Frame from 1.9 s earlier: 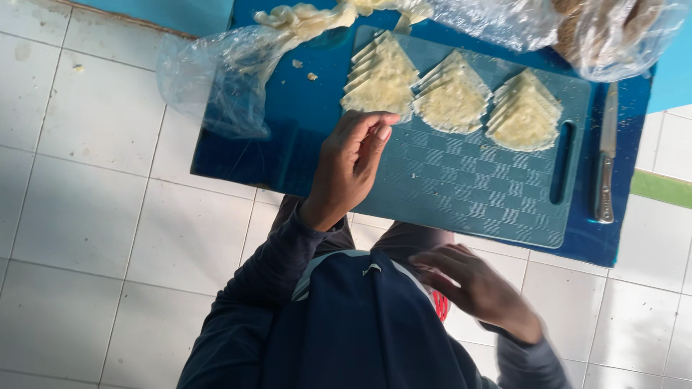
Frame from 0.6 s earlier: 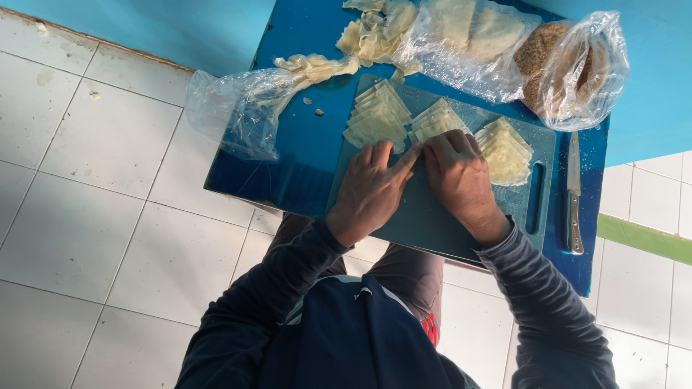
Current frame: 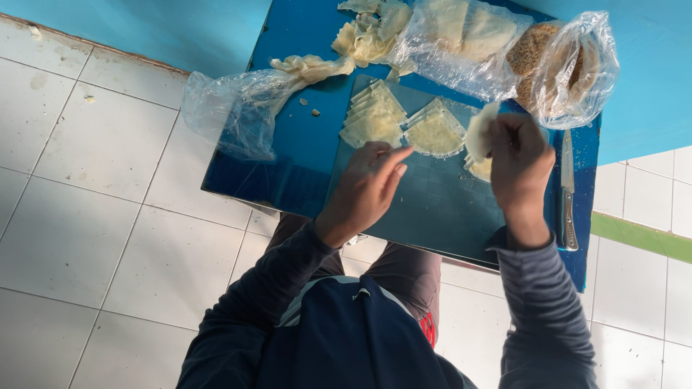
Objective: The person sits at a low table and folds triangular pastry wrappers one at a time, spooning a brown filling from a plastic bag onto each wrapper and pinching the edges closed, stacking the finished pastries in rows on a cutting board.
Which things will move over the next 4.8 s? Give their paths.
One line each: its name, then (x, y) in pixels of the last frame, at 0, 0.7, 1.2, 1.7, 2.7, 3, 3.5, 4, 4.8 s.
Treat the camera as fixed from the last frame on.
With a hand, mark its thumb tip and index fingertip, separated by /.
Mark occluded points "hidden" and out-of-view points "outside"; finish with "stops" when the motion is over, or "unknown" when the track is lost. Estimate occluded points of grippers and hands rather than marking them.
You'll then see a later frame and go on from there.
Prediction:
triangular pastry wrapper: (481, 132) (413, 198) stops
small clear plastic spoon: hidden hidden hidden hidden (573, 109) (437, 197) (427, 204) (423, 201) (509, 169)
left hand: (405, 168)/(410, 144) (392, 195)/(391, 176) (388, 192)/(389, 178) (389, 190)/(387, 180) (388, 190)/(384, 183) stops
right hand: (495, 125)/(495, 124) (622, 134)/(615, 130) (570, 102)/(567, 105) (595, 103)/(584, 105) (592, 142)/(578, 138) (467, 210)/(458, 204) (451, 212)/(448, 205) (449, 204)/(445, 204) (545, 189)/(528, 184)

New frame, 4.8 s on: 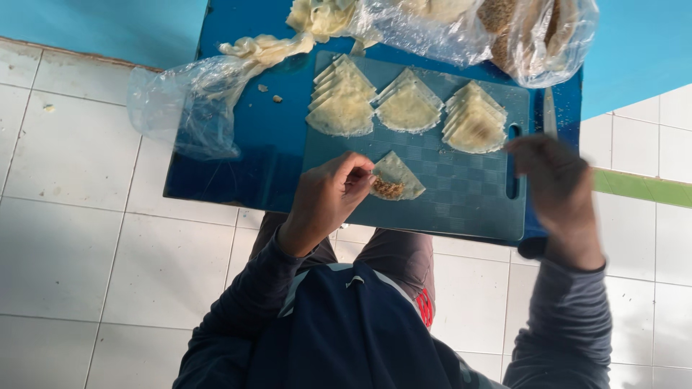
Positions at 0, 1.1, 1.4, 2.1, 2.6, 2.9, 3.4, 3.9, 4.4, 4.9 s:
small clear plastic spoon: (492, 135) (430, 211) (425, 188) (410, 185) (489, 137) (579, 37) (502, 112) (400, 186) (412, 188) (409, 203)
left hand: (372, 177)/(368, 165) (378, 182)/(374, 165) (391, 198)/(385, 161) (396, 185)/(381, 152) (380, 182)/(375, 161) (376, 184)/(373, 162) (378, 185)/(378, 169) (369, 176)/(366, 155) (368, 177)/(367, 161) (372, 178)/(370, 163)
right hand: (530, 152)/(512, 150) (452, 228)/(451, 220) (443, 203)/(443, 195) (436, 189)/(431, 185) (526, 157)/(515, 149) (602, 65)/(592, 63) (537, 136)/(532, 141) (426, 206)/(417, 186) (442, 204)/(438, 193) (449, 216)/(443, 210)

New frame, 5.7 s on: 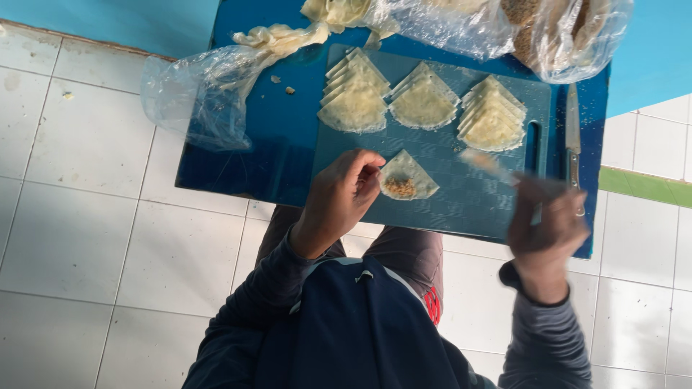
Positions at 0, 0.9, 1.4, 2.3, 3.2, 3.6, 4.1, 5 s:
left hand: (380, 174)/(379, 160) (384, 183)/(387, 172) (393, 188)/(397, 171) (398, 191)/(402, 176) (403, 207)/(403, 190) (402, 195)/(399, 183) (398, 189)/(390, 183) (395, 189)/(390, 184)
right hand: (532, 182)/(522, 180) (439, 199)/(437, 183) (436, 193)/(441, 182) (436, 188)/(435, 182) (416, 216)/(413, 191) (410, 208)/(409, 185) (411, 189)/(411, 183) (406, 199)/(412, 183)

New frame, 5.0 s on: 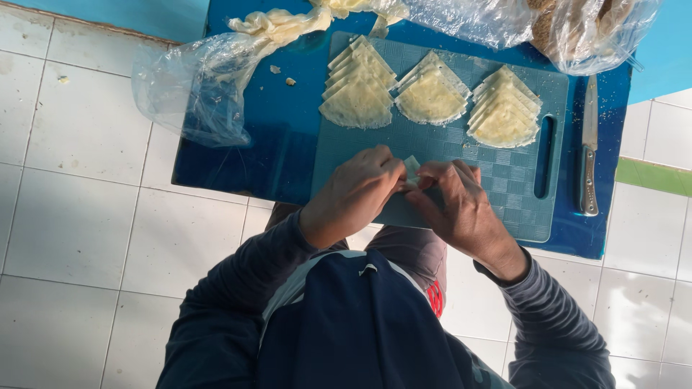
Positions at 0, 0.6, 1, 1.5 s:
left hand: (399, 184)/(394, 179) (404, 179)/(397, 168) (403, 179)/(395, 169) (402, 169)/(395, 161)
right hand: (411, 195)/(417, 178) (411, 189)/(414, 172) (415, 183)/(416, 171) (417, 179)/(417, 164)

